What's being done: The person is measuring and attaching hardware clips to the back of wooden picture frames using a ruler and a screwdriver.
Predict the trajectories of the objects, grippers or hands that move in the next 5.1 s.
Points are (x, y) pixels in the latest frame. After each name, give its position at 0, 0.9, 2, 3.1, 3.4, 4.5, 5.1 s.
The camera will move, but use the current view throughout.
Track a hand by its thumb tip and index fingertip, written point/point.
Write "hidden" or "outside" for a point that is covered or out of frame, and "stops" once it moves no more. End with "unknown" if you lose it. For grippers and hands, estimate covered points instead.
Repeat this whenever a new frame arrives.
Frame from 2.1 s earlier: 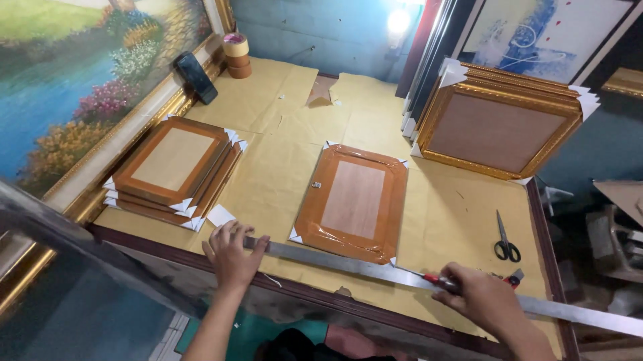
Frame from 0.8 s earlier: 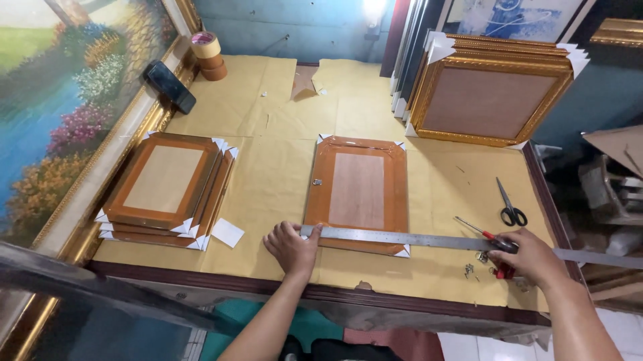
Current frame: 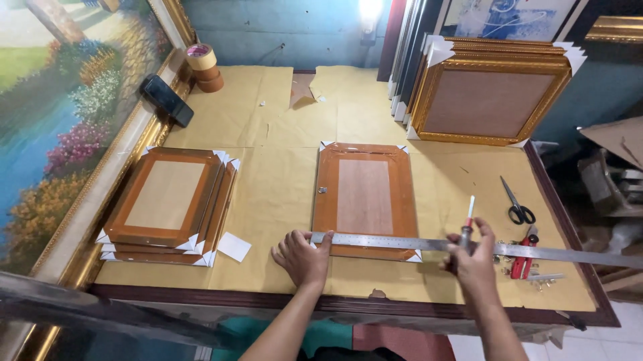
long steel ruler: (477, 248) (491, 247) (477, 247) (471, 247) (471, 247) (483, 249) (452, 249)
screwdriver with red and clear handle: (467, 229) (461, 266) (402, 264) (404, 241) (404, 242) (423, 239) (470, 256)
left hand: (332, 233)/(309, 240) (328, 232)/(309, 238) (327, 232)/(310, 238) (328, 234)/(308, 236) (327, 234)/(308, 237) (328, 233)/(308, 236) (278, 236)/(264, 242)
right hand: (450, 246)/(474, 219) (461, 262)/(459, 247) (394, 262)/(392, 253) (384, 243)/(386, 241) (381, 245)/(384, 243) (395, 227)/(394, 222) (450, 263)/(459, 250)

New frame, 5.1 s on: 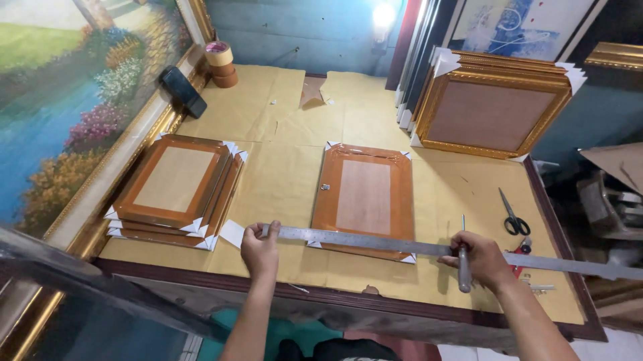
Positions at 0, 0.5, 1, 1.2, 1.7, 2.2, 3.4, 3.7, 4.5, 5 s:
long steel ruler: (447, 251) (405, 281) (382, 284) (376, 283) (386, 285) (372, 280) stops
screwdriver with red and clear handle: (463, 257) (380, 287) (355, 285) (386, 285) (484, 297) (557, 294) (510, 262) (486, 237) (395, 233) (392, 231)
small metal hanger clip: hidden hidden hidden hidden hidden (499, 260) (460, 261) (430, 246) (367, 244) (365, 238)
left hand: (280, 224)/(266, 228) (198, 254)/(188, 262) (212, 261)/(193, 251) (262, 269)/(255, 254) (378, 265)/(379, 264) (496, 269)/(500, 256) (460, 264)/(452, 253) (426, 249)/(419, 233) (361, 247)/(356, 232) (367, 247)/(362, 232)
right hand: (444, 262)/(453, 250) (360, 286)/(366, 272) (347, 280)/(345, 261) (370, 281)/(380, 264) (471, 287)/(491, 261) (540, 263)/(536, 250) (500, 270)/(499, 274) (467, 248)/(462, 239) (376, 241)/(372, 236) (372, 244)/(369, 237)

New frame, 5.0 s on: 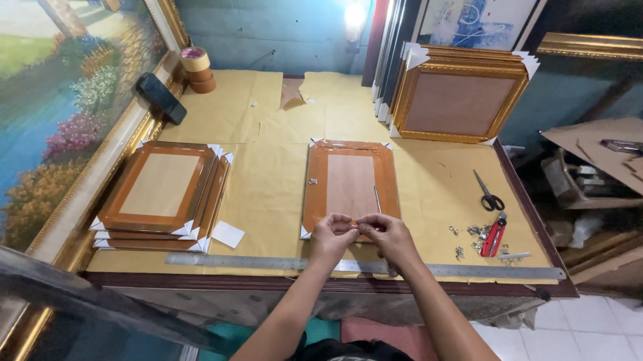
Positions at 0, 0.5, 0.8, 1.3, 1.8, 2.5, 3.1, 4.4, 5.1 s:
screwdriver with red and clear handle: (380, 216) (387, 244) (376, 246) (370, 244) (381, 238) (378, 203) (385, 211) (375, 205) (374, 209)
left hand: (357, 234)/(351, 221) (358, 235)/(353, 224) (350, 234)/(345, 223) (346, 231)/(342, 220) (358, 223)/(355, 214) (355, 218)/(349, 217) (353, 229)/(353, 224) stops
right hand: (362, 230)/(359, 224) (365, 230)/(363, 226) (357, 230)/(356, 229) (352, 228)/(352, 226) (362, 224)/(360, 217) (380, 206)/(371, 194) (392, 220)/(385, 205) (379, 205)/(372, 197) (378, 208)/(369, 205)

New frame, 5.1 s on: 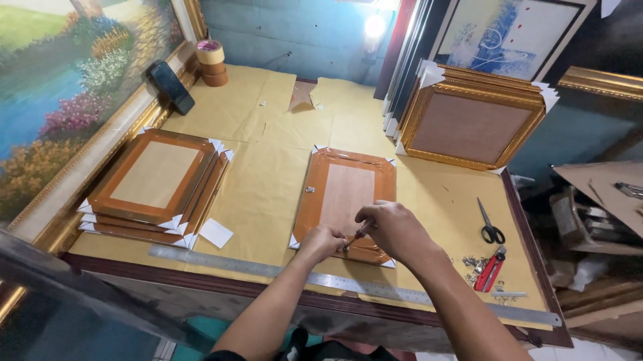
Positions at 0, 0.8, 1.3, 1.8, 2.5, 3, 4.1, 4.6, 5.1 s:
screwdriver with red and clear handle: (363, 230) (358, 235) (353, 239) (350, 238) (350, 232) stops
left hand: (344, 246)/(347, 238) (343, 246)/(344, 241) (328, 263)/(335, 252) (340, 277)/(340, 250) stops
right hand: (367, 229)/(359, 225) (367, 230)/(359, 229) (357, 228)/(371, 233) (346, 227)/(364, 229) (369, 218)/(357, 232) (370, 223)/(360, 231) (379, 227)/(354, 236) (376, 223)/(353, 232) (362, 224)/(355, 218)

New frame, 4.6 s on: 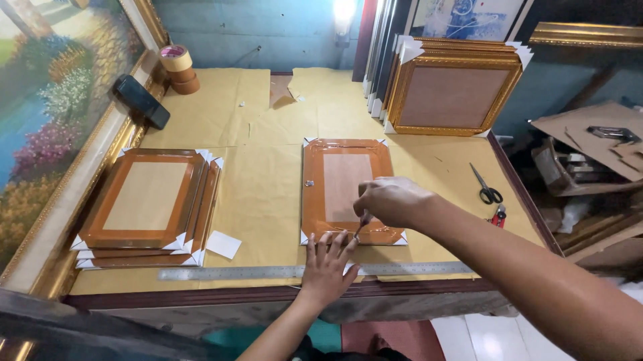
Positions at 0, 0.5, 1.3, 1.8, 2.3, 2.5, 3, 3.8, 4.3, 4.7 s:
right hand: (386, 206)/(364, 219) (373, 210)/(363, 205) (370, 220)/(369, 227) (360, 212)/(372, 225) (367, 212)/(369, 221) (364, 213)/(375, 217) (365, 217)/(368, 219) (380, 215)/(371, 223) (378, 205)/(360, 216) (366, 211)/(379, 213)

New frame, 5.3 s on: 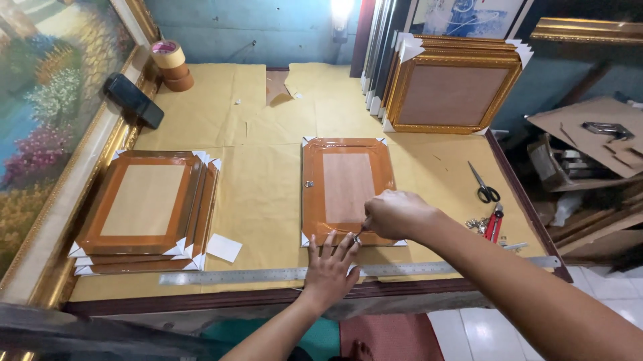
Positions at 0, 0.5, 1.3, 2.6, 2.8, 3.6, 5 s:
right hand: (365, 225)/(375, 225) (364, 230)/(380, 225) (371, 219)/(363, 220) (368, 217)/(370, 210) (366, 232)/(374, 228) (365, 221)/(372, 230) (367, 230)/(362, 231)

